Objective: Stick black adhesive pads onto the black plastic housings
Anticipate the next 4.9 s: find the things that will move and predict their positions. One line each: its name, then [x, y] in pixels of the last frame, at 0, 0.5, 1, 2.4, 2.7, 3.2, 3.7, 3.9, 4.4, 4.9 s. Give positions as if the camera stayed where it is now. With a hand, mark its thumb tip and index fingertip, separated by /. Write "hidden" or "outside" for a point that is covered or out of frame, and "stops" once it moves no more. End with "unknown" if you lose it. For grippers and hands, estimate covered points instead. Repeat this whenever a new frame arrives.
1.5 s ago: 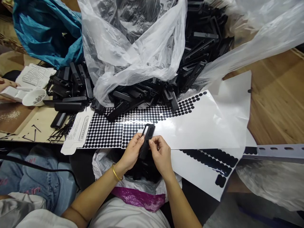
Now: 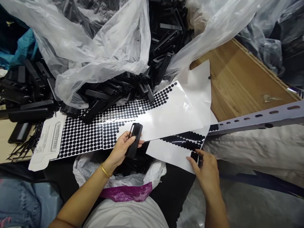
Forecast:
black plastic housing: [134, 140] [137, 143] [138, 152] [136, 151] [135, 150] [133, 151] [134, 151] [134, 151] [132, 150] [133, 149]
black oval adhesive pad: [193, 156] [192, 159] [148, 142] [142, 142] [141, 142] [139, 143] [139, 141] [140, 142] [137, 141] [137, 140]
left hand: [137, 135]/[135, 136] [138, 135]/[139, 139] [142, 143]/[144, 136] [139, 145]/[140, 136] [142, 147]/[139, 138] [140, 146]/[137, 138] [142, 144]/[139, 138] [142, 144]/[140, 137] [139, 144]/[139, 137] [139, 143]/[138, 136]
right hand: [189, 155]/[193, 151] [189, 155]/[193, 161] [150, 142]/[157, 140] [146, 139]/[151, 140] [145, 139]/[150, 141] [143, 140]/[148, 142] [143, 139]/[152, 142] [143, 140]/[154, 142] [141, 139]/[149, 144] [142, 143]/[140, 140]

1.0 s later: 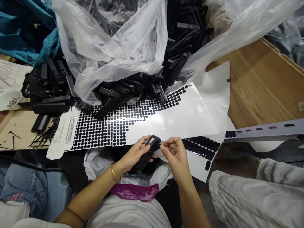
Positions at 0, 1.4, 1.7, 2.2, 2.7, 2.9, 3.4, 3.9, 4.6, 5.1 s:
black plastic housing: [148, 153] [145, 151] [144, 150] [142, 151] [144, 151] [144, 151] [141, 150] [143, 149] [143, 150] [144, 152]
black oval adhesive pad: [160, 144] [154, 143] [152, 143] [150, 143] [151, 142] [151, 143] [148, 142] [149, 141] [149, 141] hidden
left hand: [152, 144]/[153, 137] [148, 145]/[149, 137] [152, 148]/[148, 139] [149, 146]/[146, 139] [151, 145]/[148, 138] [152, 145]/[149, 138] [149, 145]/[149, 137] [148, 144]/[148, 136] [150, 145]/[149, 138] [150, 145]/[150, 139]
right hand: [161, 144]/[168, 143] [156, 140]/[161, 142] [155, 140]/[160, 143] [153, 141]/[158, 144] [153, 140]/[162, 144] [154, 141]/[164, 144] [151, 140]/[159, 146] [151, 144]/[150, 140] [153, 142]/[152, 140] [159, 141]/[160, 134]

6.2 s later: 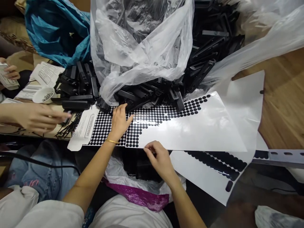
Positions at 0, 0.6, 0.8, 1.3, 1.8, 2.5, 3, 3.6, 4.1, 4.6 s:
black plastic housing: [127, 106] [127, 109] [131, 115] [161, 146] [159, 146] [167, 151] [162, 149] [165, 149] [162, 149] [161, 148]
black oval adhesive pad: [229, 186] [229, 186] [229, 186] [229, 186] [229, 186] [231, 186] [225, 182] [177, 167] [164, 156] [164, 156]
left hand: [134, 116]/[130, 107] [123, 112]/[123, 112] [133, 118]/[132, 121] [158, 141]/[157, 144] [158, 140]/[157, 144] [164, 144]/[164, 147] [159, 145]/[162, 144] [163, 150]/[166, 139] stops
right hand: [149, 148]/[149, 151] [138, 146]/[138, 149] [149, 143]/[149, 146] [162, 145]/[161, 149] [160, 146]/[161, 150] [229, 184]/[239, 184] [222, 179]/[224, 179] [184, 165]/[188, 164] [165, 154]/[168, 151] [164, 152]/[169, 151]

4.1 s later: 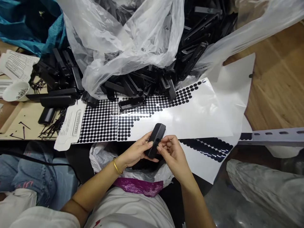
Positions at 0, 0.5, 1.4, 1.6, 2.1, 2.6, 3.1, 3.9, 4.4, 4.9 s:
black plastic housing: [155, 140] [155, 139] [153, 137] [153, 136] [154, 147] [145, 163] [145, 163] hidden hidden hidden
black plastic housing: [132, 104] [132, 104] [132, 104] [132, 104] [132, 104] [133, 103] [145, 119] [151, 135] [155, 129] [155, 128]
left hand: [154, 142]/[157, 130] [154, 141]/[157, 130] [157, 148]/[155, 126] [157, 147]/[154, 127] [154, 157]/[158, 137] [134, 106]/[133, 100] [143, 115]/[143, 121] [152, 129]/[152, 132] [155, 124]/[154, 128] [156, 123]/[156, 127]
right hand: [158, 145]/[162, 142] [158, 143]/[162, 141] [157, 143]/[161, 143] [157, 143]/[162, 142] [176, 137]/[180, 134] [151, 117]/[150, 116] [154, 120]/[155, 123] [155, 133]/[155, 137] [162, 144]/[162, 143] [171, 150]/[167, 149]

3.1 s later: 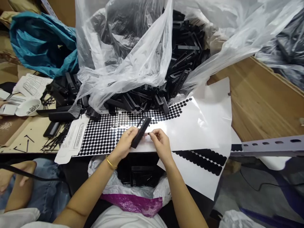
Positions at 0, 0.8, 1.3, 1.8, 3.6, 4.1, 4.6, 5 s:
black plastic housing: [141, 132] [147, 146] [150, 141] [151, 140] [154, 145] [174, 137] [155, 140] [149, 157]
white backing sheet of oval pads: [206, 159] [206, 159] [206, 159] [207, 158] [203, 161] [203, 163] stops
left hand: [139, 128]/[140, 133] [147, 141]/[148, 143] [150, 136]/[150, 140] [151, 135]/[151, 139] [155, 137]/[156, 144] [179, 129]/[180, 136] [154, 132]/[161, 135] [151, 146]/[154, 145]
right hand: [149, 132]/[150, 135] [151, 145]/[151, 148] [157, 156]/[157, 154] [167, 162]/[163, 161] [168, 155]/[165, 157] [167, 155]/[162, 151] [165, 162]/[161, 163] [161, 150]/[162, 154]

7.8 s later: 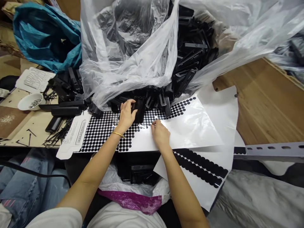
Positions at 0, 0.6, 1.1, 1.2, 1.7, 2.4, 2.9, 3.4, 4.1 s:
black plastic housing: [139, 109] [129, 116] [150, 146] [150, 147] [149, 147] [149, 152] [151, 156] [148, 159] [149, 158]
black oval adhesive pad: hidden hidden hidden hidden hidden [170, 154] [160, 152] [158, 150] [157, 148]
left hand: [135, 110]/[136, 104] [136, 106]/[135, 108] [151, 132]/[151, 136] [150, 132]/[150, 136] [151, 133]/[150, 136] [153, 136]/[155, 140] [158, 141]/[157, 144] [158, 144]/[156, 147] [160, 147]/[157, 146]
right hand: [153, 124]/[152, 123] [157, 136]/[159, 139] [156, 143]/[155, 148] [155, 143]/[154, 149] [154, 145]/[154, 149] [169, 153]/[169, 150] [163, 147]/[164, 153] [161, 145]/[162, 151] [159, 143]/[160, 148]

